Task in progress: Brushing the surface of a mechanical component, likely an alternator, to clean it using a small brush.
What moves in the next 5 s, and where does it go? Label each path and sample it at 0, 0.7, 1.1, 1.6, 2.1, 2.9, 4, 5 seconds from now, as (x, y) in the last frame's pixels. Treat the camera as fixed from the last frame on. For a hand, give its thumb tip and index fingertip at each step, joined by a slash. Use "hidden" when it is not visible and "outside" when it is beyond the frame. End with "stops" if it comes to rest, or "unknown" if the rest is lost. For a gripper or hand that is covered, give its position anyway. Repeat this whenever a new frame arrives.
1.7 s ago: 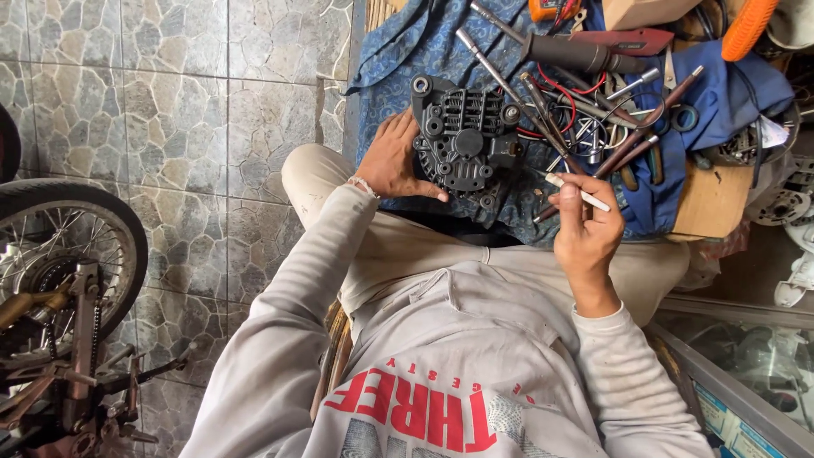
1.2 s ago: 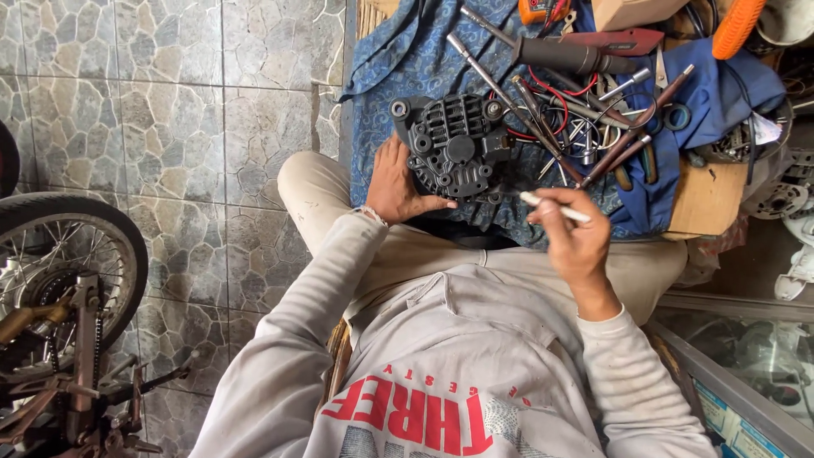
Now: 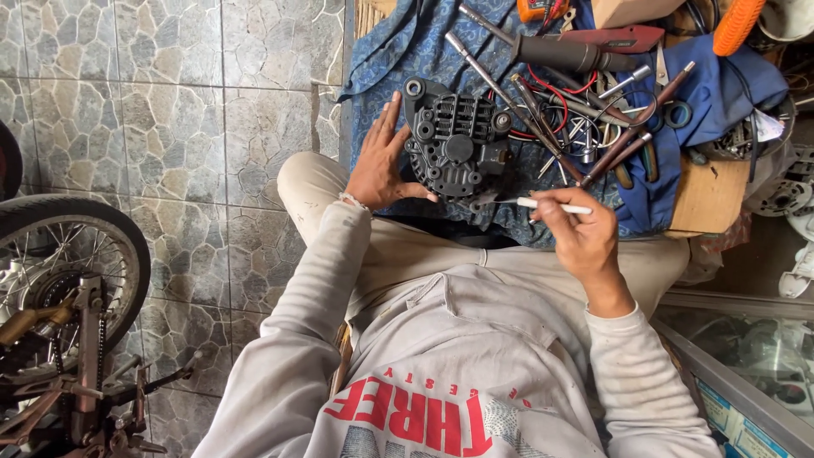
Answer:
black alternator: (457, 141) (464, 141) (461, 144) (459, 138) (457, 101) (456, 97) (431, 116) (433, 121)
small white-handled brush: (534, 204) (575, 172) (553, 190) (517, 75) (531, 25) (542, 41) (516, 135) (499, 123)
left hand: (439, 203)/(420, 110) (440, 221)/(414, 148) (437, 213)/(411, 152) (458, 206)/(406, 129) (442, 166)/(408, 102) (401, 117)/(406, 105) (383, 143)/(381, 144) (424, 161)/(400, 161)
right hand: (537, 199)/(532, 197) (583, 181)/(578, 165) (558, 181)/(547, 173) (483, 72)/(489, 73) (501, 27)/(502, 28) (521, 38)/(523, 46) (486, 147)/(479, 119) (493, 132)/(487, 122)

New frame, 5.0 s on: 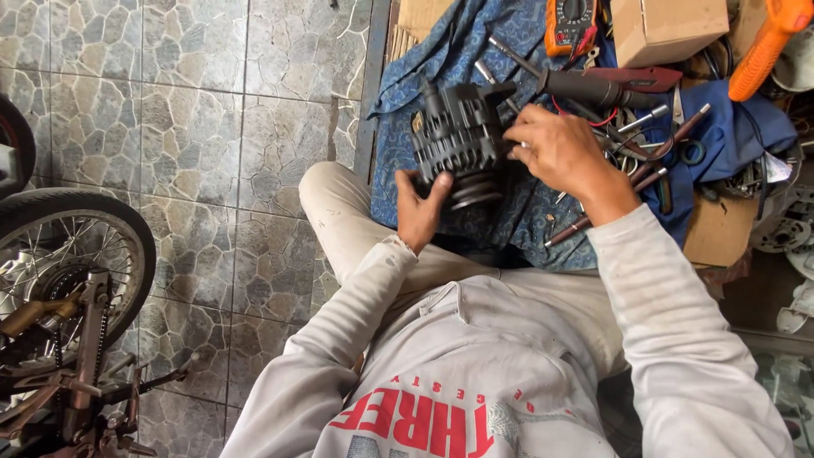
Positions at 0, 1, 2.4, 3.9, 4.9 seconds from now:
black alternator: (458, 140) (468, 150) (478, 146) stops
small white-handled brush: (521, 145) (514, 213) (522, 186) (494, 195) (527, 195)
left hand: (447, 177)/(422, 176) (455, 191)/(427, 178) (486, 207)/(438, 177) stops
right hand: (516, 154)/(510, 144) (505, 231)/(500, 216) (521, 186)/(517, 180) (489, 193)/(486, 191) (525, 193)/(522, 192)

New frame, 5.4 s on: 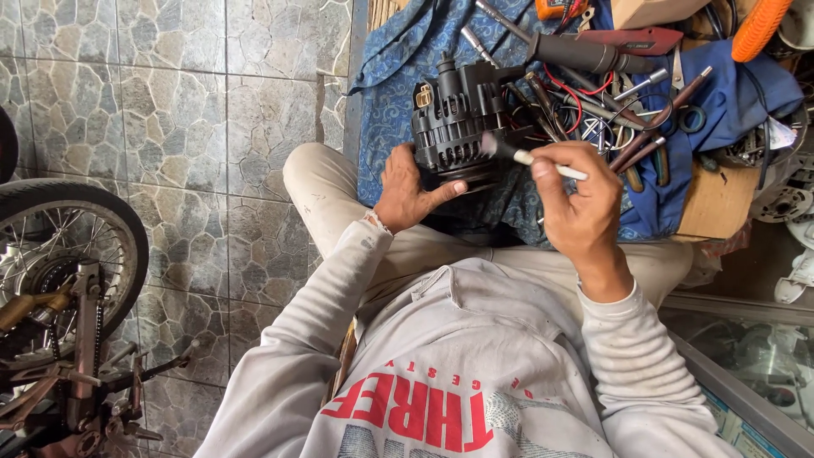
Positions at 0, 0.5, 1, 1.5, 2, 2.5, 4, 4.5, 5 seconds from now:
small white-handled brush: (534, 160) (530, 163) (531, 163) (514, 171) (512, 177) (505, 178) (481, 185) (490, 172) (512, 171)
right hand: (540, 160)/(532, 158) (535, 162)/(528, 160) (534, 161)/(526, 159) (513, 169)/(509, 170) (516, 174)/(513, 176) (504, 181)/(504, 177) (476, 189)/(472, 184) (486, 176)/(482, 169) (517, 163)/(511, 155)

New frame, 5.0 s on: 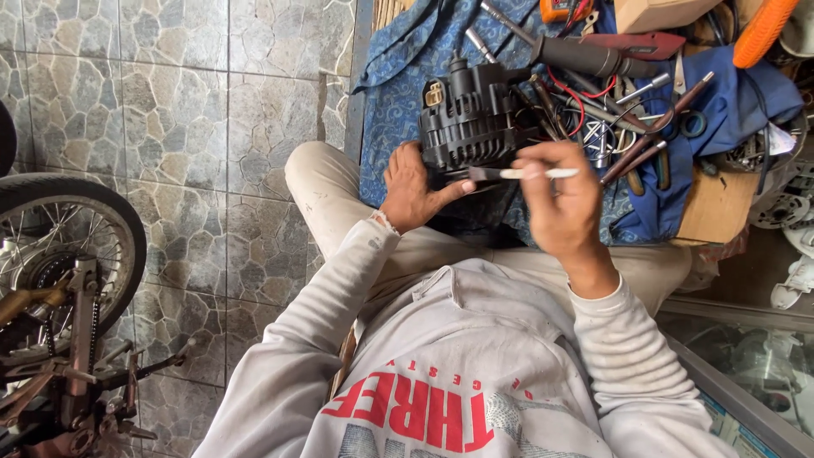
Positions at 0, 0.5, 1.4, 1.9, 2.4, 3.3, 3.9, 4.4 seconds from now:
black alternator: (468, 122) (465, 119) (464, 123) (485, 131) (476, 150) stops
small white-handled brush: (523, 173) (535, 140) (484, 149) (484, 129) (549, 108) (502, 123) (557, 142) (696, 152)
left hand: (473, 186)/(425, 150) (468, 181)/(419, 139) (410, 129)/(462, 136) (441, 123)/(469, 146) (417, 150)/(429, 139) (470, 182)/(425, 129) (480, 167)/(484, 146) (552, 188)/(545, 184)
right hand: (528, 165)/(522, 157) (515, 150)/(515, 120) (478, 145)/(483, 142) (481, 136)/(491, 130) (533, 110)/(523, 108) (499, 121)/(507, 113) (575, 130)/(577, 126) (725, 146)/(731, 148)

